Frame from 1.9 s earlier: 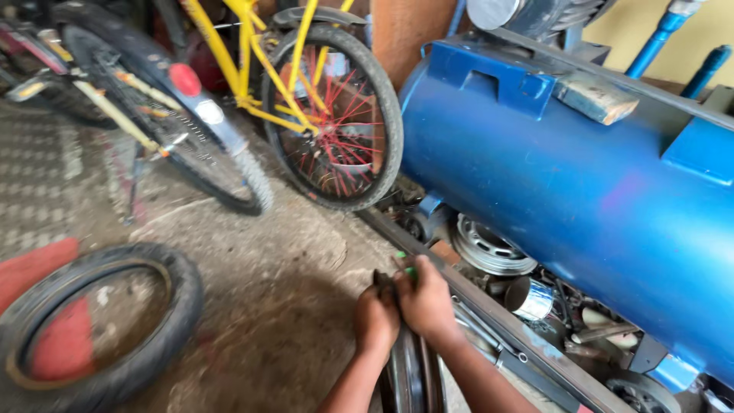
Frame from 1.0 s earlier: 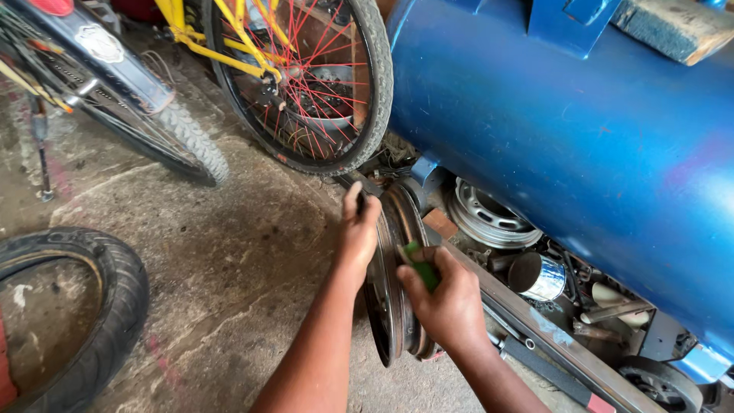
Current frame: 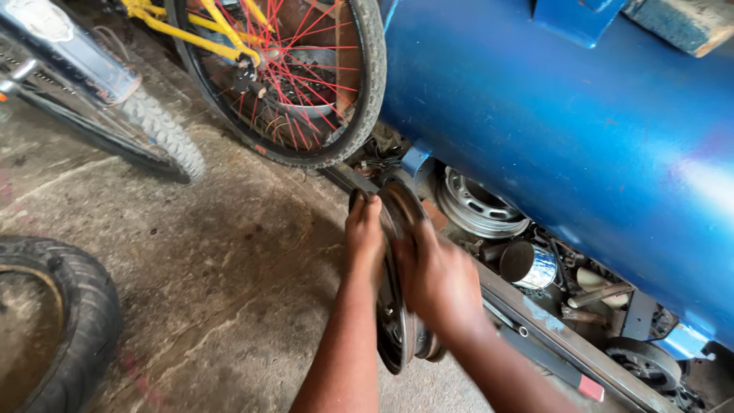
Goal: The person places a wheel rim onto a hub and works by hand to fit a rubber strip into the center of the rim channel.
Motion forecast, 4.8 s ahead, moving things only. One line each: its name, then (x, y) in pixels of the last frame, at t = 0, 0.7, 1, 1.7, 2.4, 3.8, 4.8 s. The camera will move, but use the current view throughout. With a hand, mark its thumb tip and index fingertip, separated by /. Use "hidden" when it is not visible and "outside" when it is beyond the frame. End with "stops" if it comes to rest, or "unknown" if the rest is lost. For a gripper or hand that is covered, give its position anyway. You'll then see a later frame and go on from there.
left hand: (374, 195)/(382, 193) (369, 192)/(364, 185) (372, 193)/(374, 191) (387, 246)/(376, 226) (377, 243)/(401, 246) (368, 236)/(387, 272) (366, 234)/(392, 246)
right hand: (403, 243)/(411, 235) (399, 249)/(384, 201) (406, 271)/(394, 225) (397, 249)/(374, 194) (404, 259)/(384, 219) (377, 216)/(377, 196) (373, 219)/(379, 192)

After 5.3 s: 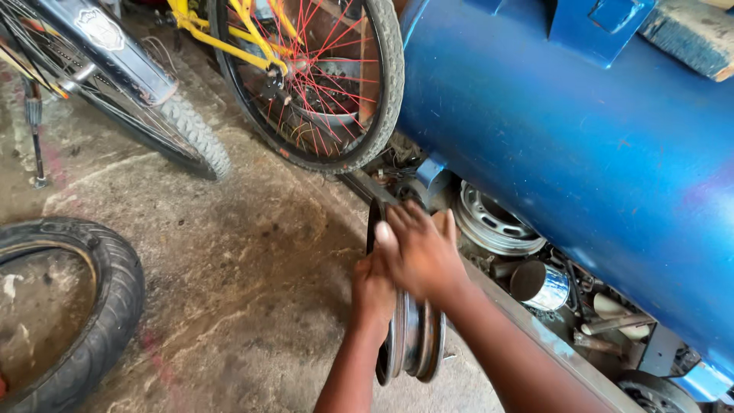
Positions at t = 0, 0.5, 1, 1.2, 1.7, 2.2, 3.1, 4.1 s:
dark metal wheel rim: (408, 289) (409, 288) (407, 288) (405, 280) (412, 269) (415, 281) stops
left hand: (379, 242)/(401, 240) (375, 237)/(402, 250) (375, 236)/(396, 240) (374, 228)/(400, 247) (399, 257)/(387, 253) (391, 228)/(400, 233) (385, 232)/(409, 239) (385, 237)/(408, 253)
right hand: (380, 231)/(390, 204) (376, 221)/(387, 202) (380, 235)/(387, 202) (404, 303)/(399, 252) (411, 234)/(406, 209) (400, 222)/(412, 202) (406, 249)/(418, 242) (392, 220)/(404, 215)

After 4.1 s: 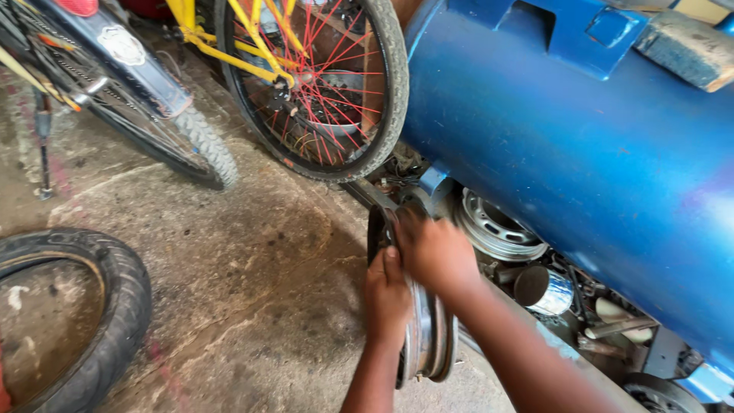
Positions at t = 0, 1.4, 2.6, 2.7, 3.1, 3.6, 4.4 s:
right hand: (396, 234)/(407, 229) (399, 223)/(405, 221) (407, 257)/(403, 246) (403, 266)/(405, 256) (411, 284)/(405, 269) (409, 288)/(401, 271) (397, 235)/(388, 227)

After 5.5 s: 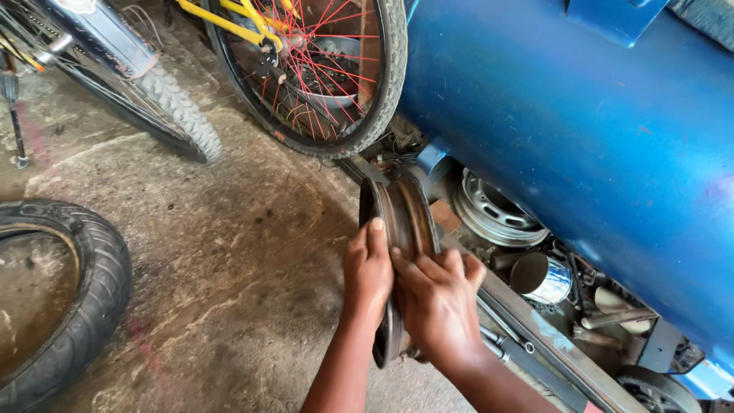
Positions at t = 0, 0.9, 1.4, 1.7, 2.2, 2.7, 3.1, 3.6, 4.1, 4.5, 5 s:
dark metal wheel rim: (399, 270) (398, 269) (406, 286) (408, 288) (411, 291) (411, 291) (401, 279) (414, 288) (413, 290) (415, 287) (417, 279)
left hand: (375, 221)/(394, 235) (377, 214)/(393, 228) (378, 219)/(395, 241) (384, 227)/(402, 249) (392, 230)/(396, 241) (389, 241)/(397, 259) (374, 236)/(391, 241) (391, 261)/(403, 277) (390, 263)/(396, 279) (393, 258)/(395, 279) (396, 240)/(400, 268)
right hand: (400, 272)/(392, 250) (395, 238)/(388, 217) (394, 218)/(393, 212) (391, 216)/(392, 209) (397, 214)/(389, 205) (395, 206)/(390, 202) (400, 267)/(393, 236) (397, 204)/(394, 204) (396, 198)/(398, 198) (408, 200)/(405, 197) (416, 194)/(413, 189)

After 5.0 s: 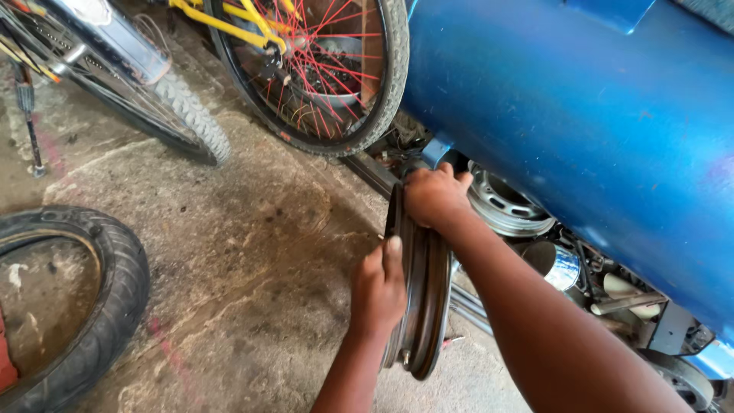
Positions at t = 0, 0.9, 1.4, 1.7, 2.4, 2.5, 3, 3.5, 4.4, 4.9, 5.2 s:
left hand: (395, 241)/(401, 269) (392, 241)/(404, 255) (391, 241)/(397, 259) (387, 220)/(401, 238) (396, 229)/(406, 255) (391, 223)/(409, 246) (391, 220)/(413, 234) (390, 220)/(407, 230) (398, 224)/(415, 241) (400, 225)/(417, 243) (405, 229)/(417, 245)
right hand: (414, 195)/(411, 190) (410, 196)/(410, 190) (415, 199)/(409, 188) (404, 248)/(403, 224) (405, 192)/(405, 194) (406, 214)/(404, 202) (402, 224)/(405, 210) (404, 214)/(406, 211) (429, 250)/(422, 224) (417, 239)/(414, 225) (415, 197)/(416, 203)

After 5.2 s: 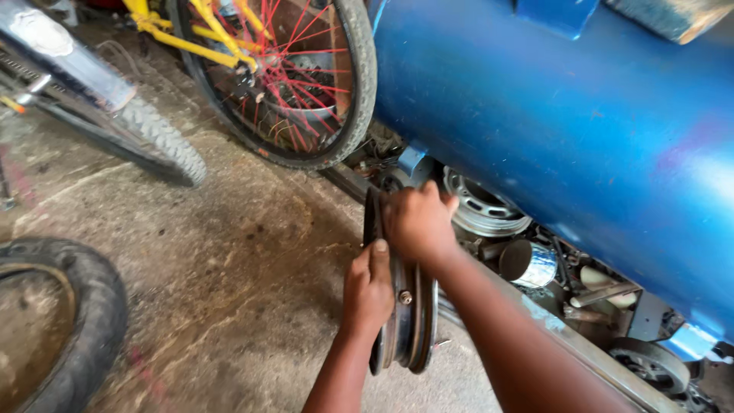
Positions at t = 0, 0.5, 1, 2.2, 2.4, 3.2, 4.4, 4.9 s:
dark metal wheel rim: (401, 280) (402, 279) (402, 278) (398, 285) (400, 283) (405, 278) (381, 273) (383, 267)
left hand: (380, 242)/(395, 256) (378, 239)/(398, 253) (379, 237)/(400, 245) (374, 251)/(400, 262) (378, 246)/(391, 258) (379, 239)/(407, 250) (366, 246)/(394, 258) (365, 231)/(390, 241)
right hand: (391, 209)/(393, 214) (388, 216)/(388, 213) (390, 226)/(386, 201) (380, 223)/(376, 210) (390, 205)/(395, 199) (390, 199)/(398, 207) (390, 265)/(383, 250) (402, 267)/(394, 250)

